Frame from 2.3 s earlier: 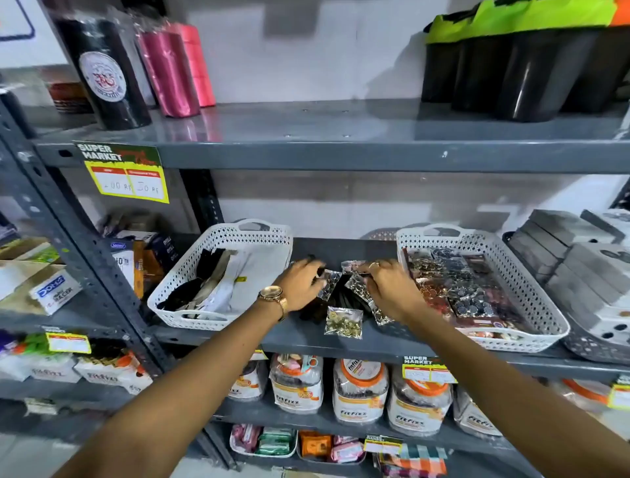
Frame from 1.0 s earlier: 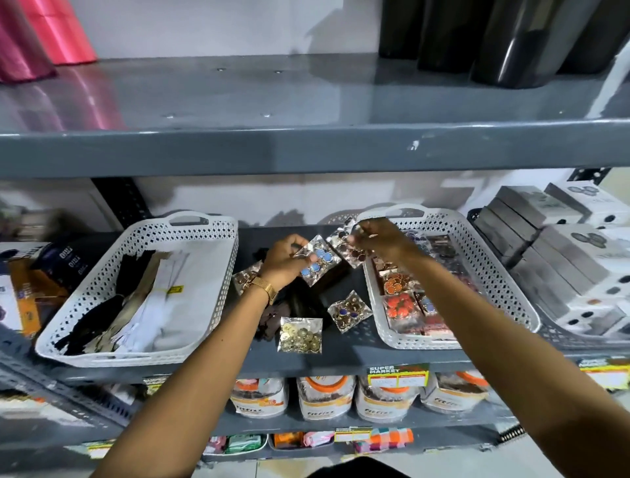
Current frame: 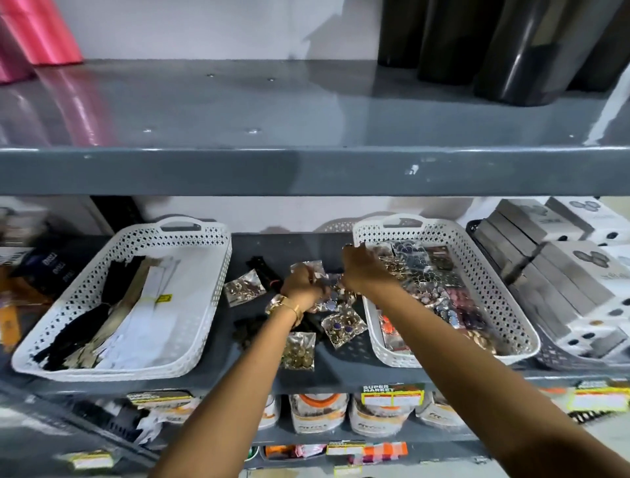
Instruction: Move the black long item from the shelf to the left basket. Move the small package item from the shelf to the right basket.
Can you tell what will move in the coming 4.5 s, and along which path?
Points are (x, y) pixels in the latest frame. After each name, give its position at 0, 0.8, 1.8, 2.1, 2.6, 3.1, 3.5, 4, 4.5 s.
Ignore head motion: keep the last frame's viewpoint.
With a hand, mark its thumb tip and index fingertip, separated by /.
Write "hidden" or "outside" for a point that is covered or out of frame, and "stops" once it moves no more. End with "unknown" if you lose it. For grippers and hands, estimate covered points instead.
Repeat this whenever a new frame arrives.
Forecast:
long black zipper bundle with red band: (264, 276) (276, 306) (277, 238) (212, 247) (194, 288) (189, 275) (183, 278) (239, 283) (249, 283)
dark zipper bundle with red band: (310, 321) (300, 309) (292, 234) (226, 242) (206, 282) (205, 269) (201, 272) (255, 273) (277, 274)
packet of gold buttons: (298, 351) (298, 351) (298, 351) (298, 351) (298, 308) (325, 300) stops
packet of pale bronze buttons: (244, 288) (244, 288) (244, 288) (244, 288) (244, 288) (244, 288) (272, 294) (300, 291) (325, 288)
packet of dark metallic buttons: (345, 290) hidden (344, 304) stops
left hand: (330, 290)/(320, 282) (292, 281)/(263, 272) (304, 251)/(288, 238) (239, 244)/(230, 242) (221, 276)/(208, 276) (226, 253)/(213, 261) (224, 262)/(207, 270) (277, 284)/(240, 278) (267, 278)/(238, 254)
right hand: (349, 274)/(344, 261) (307, 283)/(315, 279) (296, 221)/(296, 233) (292, 339)/(285, 311) (300, 298)/(301, 285) (273, 283)/(271, 263) (280, 308)/(281, 293) (288, 291)/(289, 267) (334, 263)/(329, 251)

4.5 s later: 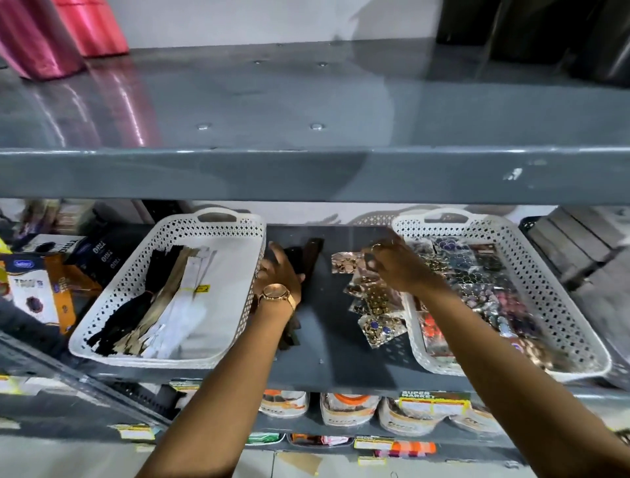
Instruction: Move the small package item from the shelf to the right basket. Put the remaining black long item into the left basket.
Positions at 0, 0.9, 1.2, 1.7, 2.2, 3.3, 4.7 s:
long black zipper bundle with red band: (292, 286) (337, 283) stops
packet of gold buttons: (381, 300) (472, 273) (494, 319) (488, 321) stops
packet of dark blue and gold buttons: (382, 328) (382, 328) (382, 328) (382, 328) (382, 328) (382, 328) (407, 245)
packet of pale bronze buttons: (360, 286) (361, 267) (450, 300) (444, 328) stops
packet of pink buttons: (345, 262) (345, 262) (345, 262) (345, 262) (351, 267) (436, 299) (437, 298)
packet of light blue buttons: hidden (367, 304) (367, 304) (367, 304) (367, 304) (480, 292) (480, 294)
packet of dark metallic buttons: (377, 301) (377, 301) hidden hidden hidden hidden (454, 229)
left hand: (301, 274)/(272, 248) (361, 262)/(356, 255) (446, 300)/(448, 283) (430, 282)/(423, 267) (345, 270)/(344, 261) (441, 289)/(443, 280) (419, 247)/(406, 228)
right hand: (371, 260)/(365, 247) (467, 265)/(469, 257) (495, 318)/(497, 297) (465, 287)/(469, 267) (365, 296)/(356, 274) (483, 284)/(483, 276) (471, 230)/(474, 231)

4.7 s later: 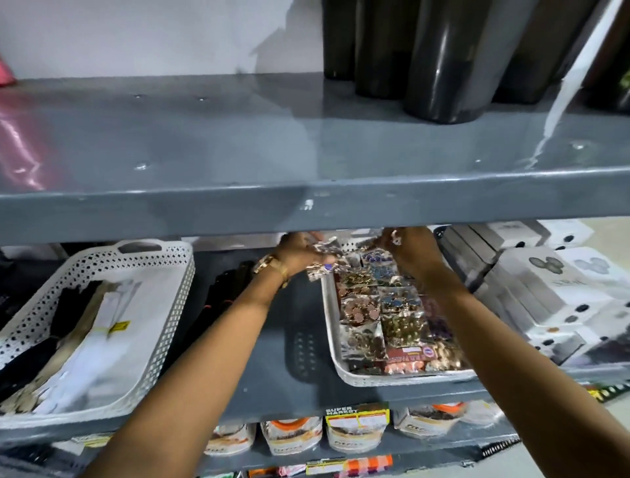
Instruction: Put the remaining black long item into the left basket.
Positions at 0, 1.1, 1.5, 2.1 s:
long black zipper bundle with red band: (214, 301) (172, 343) (141, 342) outside
dark zipper bundle with red band: (234, 288) (234, 288) (223, 306) (197, 280)
packet of dark blue and gold buttons: (326, 262) (352, 284) stops
packet of dark metallic buttons: (372, 243) (392, 284) stops
left hand: (336, 264)/(325, 246) (219, 282)/(218, 274) (205, 314)/(202, 303) (142, 285)/(142, 275)
right hand: (382, 244)/(386, 245) (253, 287)/(254, 293) (213, 315)/(233, 313) (203, 267)/(218, 254)

